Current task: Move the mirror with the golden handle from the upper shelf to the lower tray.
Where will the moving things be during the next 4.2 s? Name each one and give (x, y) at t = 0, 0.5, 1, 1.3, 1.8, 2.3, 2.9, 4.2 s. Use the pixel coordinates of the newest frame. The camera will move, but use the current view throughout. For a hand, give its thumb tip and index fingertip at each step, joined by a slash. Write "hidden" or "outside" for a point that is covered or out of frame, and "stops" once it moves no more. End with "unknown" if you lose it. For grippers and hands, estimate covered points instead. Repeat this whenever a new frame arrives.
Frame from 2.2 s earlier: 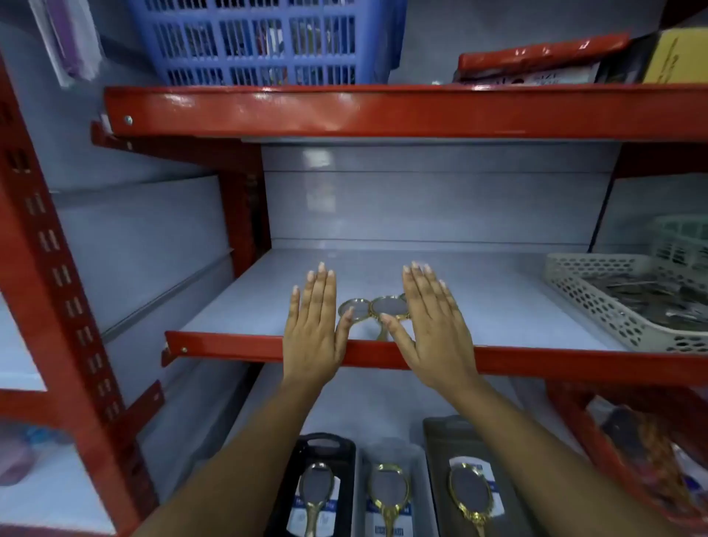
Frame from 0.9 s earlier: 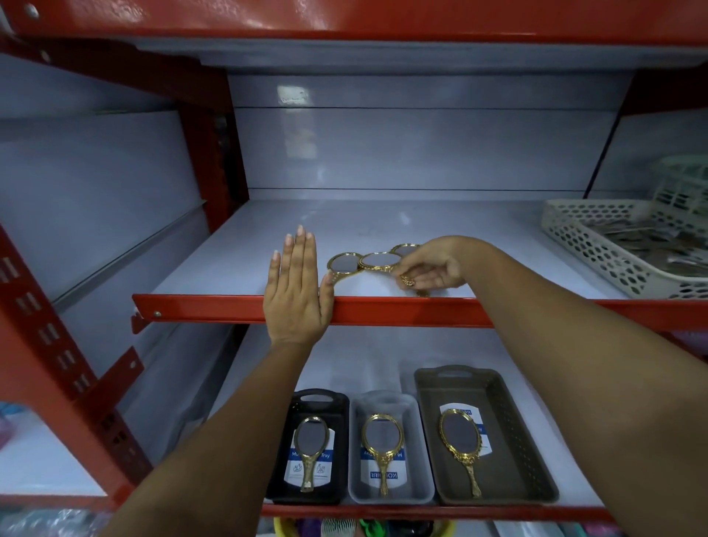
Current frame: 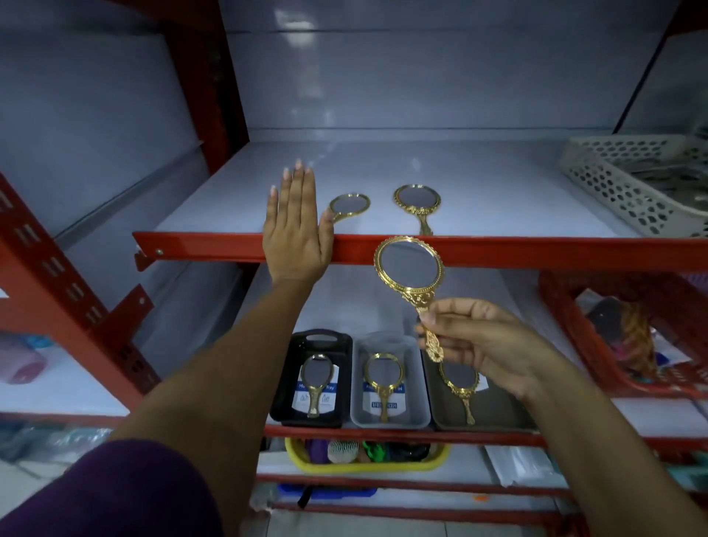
round gold hand mirror: (413, 281) (392, 365) (384, 376) stops
ornate oval gold hand mirror: (418, 204) (418, 204) (418, 204) (418, 204) (418, 204) (419, 196) (421, 194) (482, 345)
right hand: (427, 326)/(418, 319) (392, 391)/(391, 389) (380, 401)/(383, 400) (381, 397)/(383, 399) (395, 335)/(411, 284) (411, 191)/(444, 205) (437, 212)/(445, 210) (494, 390)/(489, 383)

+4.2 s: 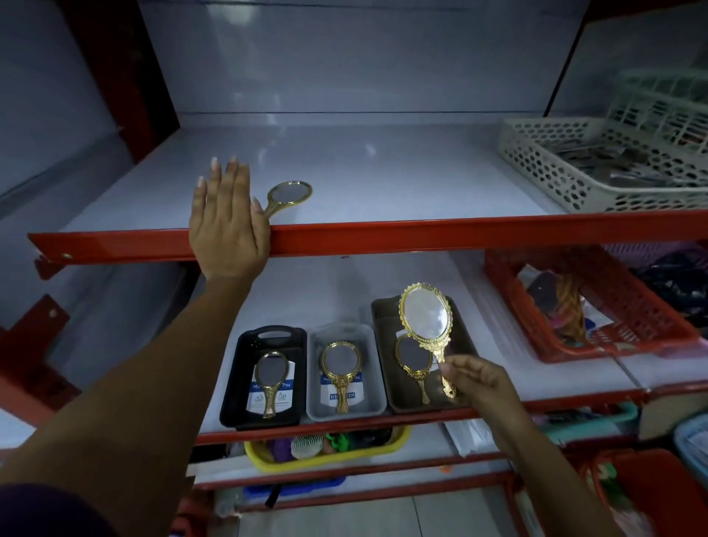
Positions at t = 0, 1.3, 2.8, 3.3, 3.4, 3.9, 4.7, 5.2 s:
ornate oval gold hand mirror: (429, 328) (416, 355) stops
small oval gold hand mirror: (287, 196) (287, 196) (285, 193) (277, 195) (278, 194) (279, 168) (280, 346) (269, 371)
left hand: (246, 198)/(231, 162) (245, 195)/(232, 163) (203, 194)/(188, 168) (198, 194)/(184, 170) (198, 195)/(184, 171) (197, 195)/(182, 169) (198, 198)/(187, 173) (199, 200)/(192, 175)
right hand: (442, 369)/(437, 364) (357, 298)/(378, 239) (304, 211)/(308, 200) (304, 210)/(304, 207) (299, 209)/(301, 207) (297, 200)/(295, 196) (277, 387)/(281, 377) (263, 405)/(266, 392)

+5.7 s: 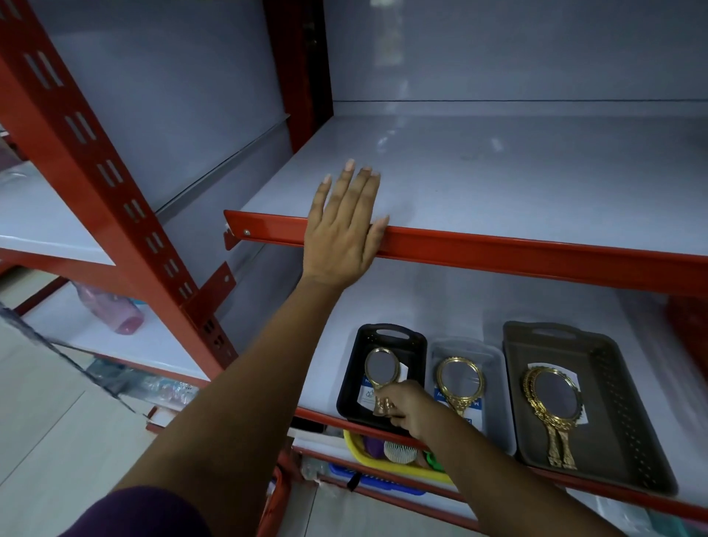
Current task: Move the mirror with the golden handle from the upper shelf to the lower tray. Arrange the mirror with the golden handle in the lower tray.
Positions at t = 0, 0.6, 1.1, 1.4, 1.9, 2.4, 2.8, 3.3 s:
left hand: (382, 219)/(371, 177) (358, 339)/(380, 368) (366, 334)/(390, 371) (374, 330)/(396, 360) (456, 352)/(488, 405) (492, 351)/(495, 386) (549, 375)/(562, 417) (557, 370)/(580, 408)
right hand: (375, 394)/(379, 396) (402, 326)/(385, 370) (399, 336)/(379, 370) (439, 338)/(419, 366) (483, 356)/(454, 395) (552, 361)/(516, 387) (608, 385)/(576, 417) (583, 380)/(554, 404)

